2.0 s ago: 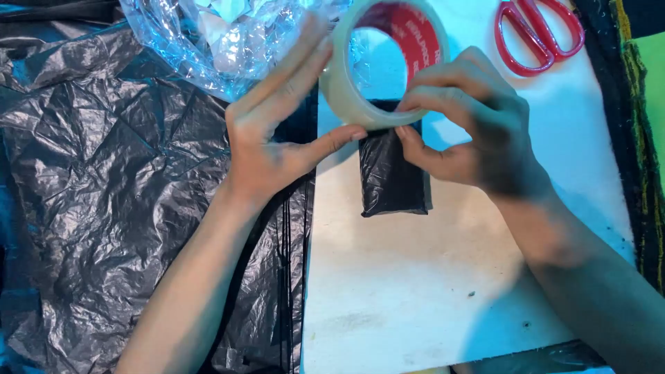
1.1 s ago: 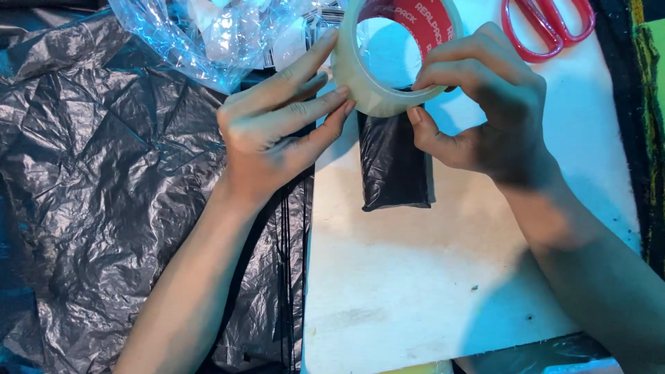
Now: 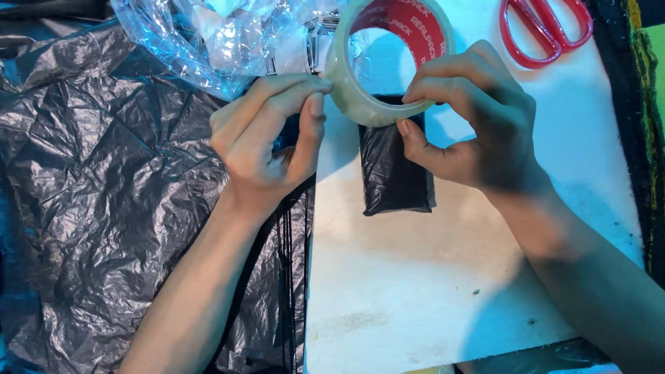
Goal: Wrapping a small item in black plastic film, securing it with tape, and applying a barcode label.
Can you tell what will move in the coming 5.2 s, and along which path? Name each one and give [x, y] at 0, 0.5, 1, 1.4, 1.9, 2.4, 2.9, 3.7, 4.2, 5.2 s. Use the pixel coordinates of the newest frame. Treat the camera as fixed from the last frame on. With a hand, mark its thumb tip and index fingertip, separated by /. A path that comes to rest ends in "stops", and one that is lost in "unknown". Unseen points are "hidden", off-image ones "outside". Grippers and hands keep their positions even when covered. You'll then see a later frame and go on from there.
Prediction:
clear tape roll with red core: [390, 59] [397, 48] [400, 50] [400, 44] [394, 63] [393, 68] [416, 39] [403, 50] [405, 37] [332, 95]
left hand: [315, 99]/[325, 87] [348, 104]/[344, 89] [345, 95]/[330, 79] [343, 96]/[327, 97] [359, 122]/[326, 141] [366, 138]/[319, 140] [352, 103]/[351, 89] [344, 112]/[333, 98] [326, 86]/[326, 84] [358, 155]/[338, 144]
right hand: [395, 117]/[415, 92] [391, 115]/[413, 86] [393, 110]/[411, 94] [391, 113]/[414, 93] [397, 129]/[415, 106] [398, 137]/[418, 108] [402, 112]/[429, 90] [390, 129]/[415, 104] [404, 104]/[429, 86] [378, 136]/[387, 110]

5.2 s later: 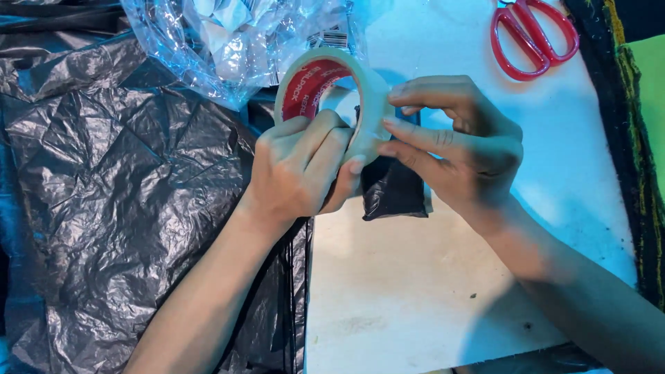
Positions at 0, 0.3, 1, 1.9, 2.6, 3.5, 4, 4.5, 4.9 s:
clear tape roll with red core: [332, 107] [337, 105] [345, 113] [340, 119] [341, 139] [342, 150] [322, 149] [327, 147] [310, 142]
left hand: [357, 162]/[338, 153] [368, 160]/[344, 154] [371, 156]/[348, 157] [365, 150]/[346, 151] [377, 163]/[384, 120] [359, 215]/[394, 185] [361, 211]/[400, 175] [328, 111]/[345, 89] [307, 107]/[334, 102]
right hand: [375, 146]/[383, 121] [385, 137]/[401, 125] [436, 87]/[438, 66] [400, 116]/[405, 82] [399, 138]/[410, 134] [404, 177]/[396, 159] [415, 197]/[397, 159] unknown

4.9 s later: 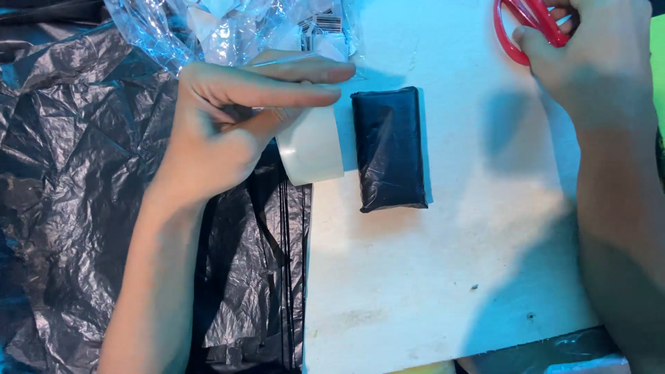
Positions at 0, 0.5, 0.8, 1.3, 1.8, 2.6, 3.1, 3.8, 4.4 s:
clear tape roll with red core: [310, 135] [310, 123] [312, 102] [319, 100] [323, 95] [318, 94] [318, 96] [320, 101] [320, 107]
red-handled scissors: [532, 23] [531, 21] [487, 58] [440, 99] [428, 95] [429, 103] [429, 105] [451, 94] [551, 26]
left hand: [305, 97]/[335, 91] [321, 110]/[328, 46] [349, 119]/[326, 43] [364, 134]/[350, 74] [372, 135]/[366, 83] [337, 127]/[375, 105] [323, 135]/[376, 107] [312, 113]/[361, 79] [316, 100]/[335, 51]
right hand: [512, 39]/outside [529, 32]/[554, 12] [480, 128]/[503, 2] [449, 152]/[453, 50] [436, 136]/[448, 49] [450, 144]/[440, 63] [451, 144]/[442, 65] [469, 128]/[468, 59] [520, 35]/outside

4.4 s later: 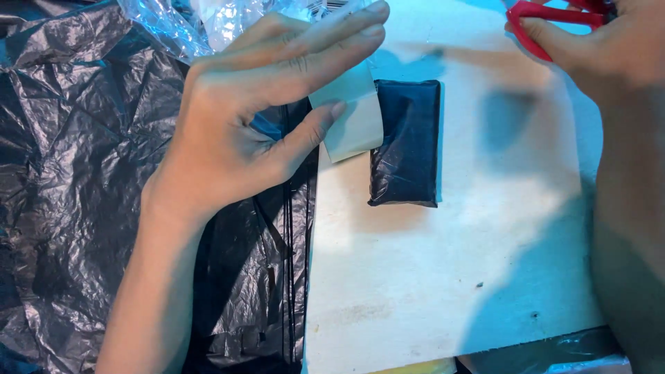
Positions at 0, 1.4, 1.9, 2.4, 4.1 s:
clear tape roll with red core: [346, 106] [344, 105] [346, 102] [341, 90] [365, 110]
red-handled scissors: [556, 19] [501, 29] stops
left hand: [341, 97]/[368, 46] [338, 111]/[376, 156] [352, 113]/[383, 148] [339, 87]/[304, 93] [388, 158]/[323, 21]

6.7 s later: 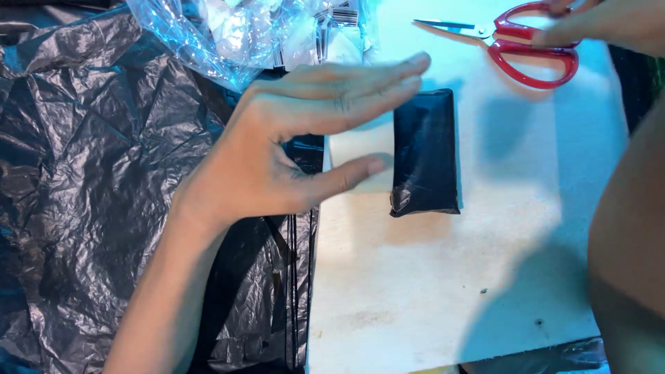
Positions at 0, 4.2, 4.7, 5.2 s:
red-handled scissors: [514, 39] [573, 41] stops
cut piece of clear tape: hidden hidden [384, 118] [420, 62]
left hand: [386, 161]/[410, 91] [346, 101]/[383, 87] [357, 135]/[398, 135] [355, 169]/[402, 159]

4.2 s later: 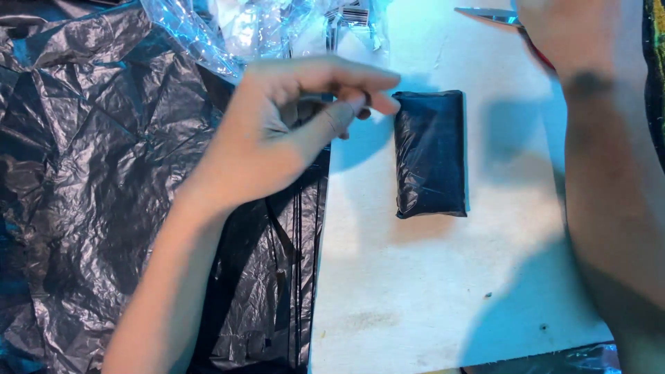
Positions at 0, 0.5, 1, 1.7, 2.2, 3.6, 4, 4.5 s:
small package wrapped in black plastic: [430, 154] [430, 154] [430, 154] [429, 155] [422, 164] [405, 139] [411, 137] [405, 141]
cut piece of clear tape: hidden [393, 116] [429, 60] [421, 45] [436, 36] hidden hidden [401, 43]
left hand: [355, 97]/[394, 84] [365, 133]/[408, 134] [362, 168]/[411, 158] [425, 182]/[382, 128] [384, 177]/[413, 104] [386, 118]/[391, 97] [389, 114]/[389, 99] [385, 104]/[389, 105]

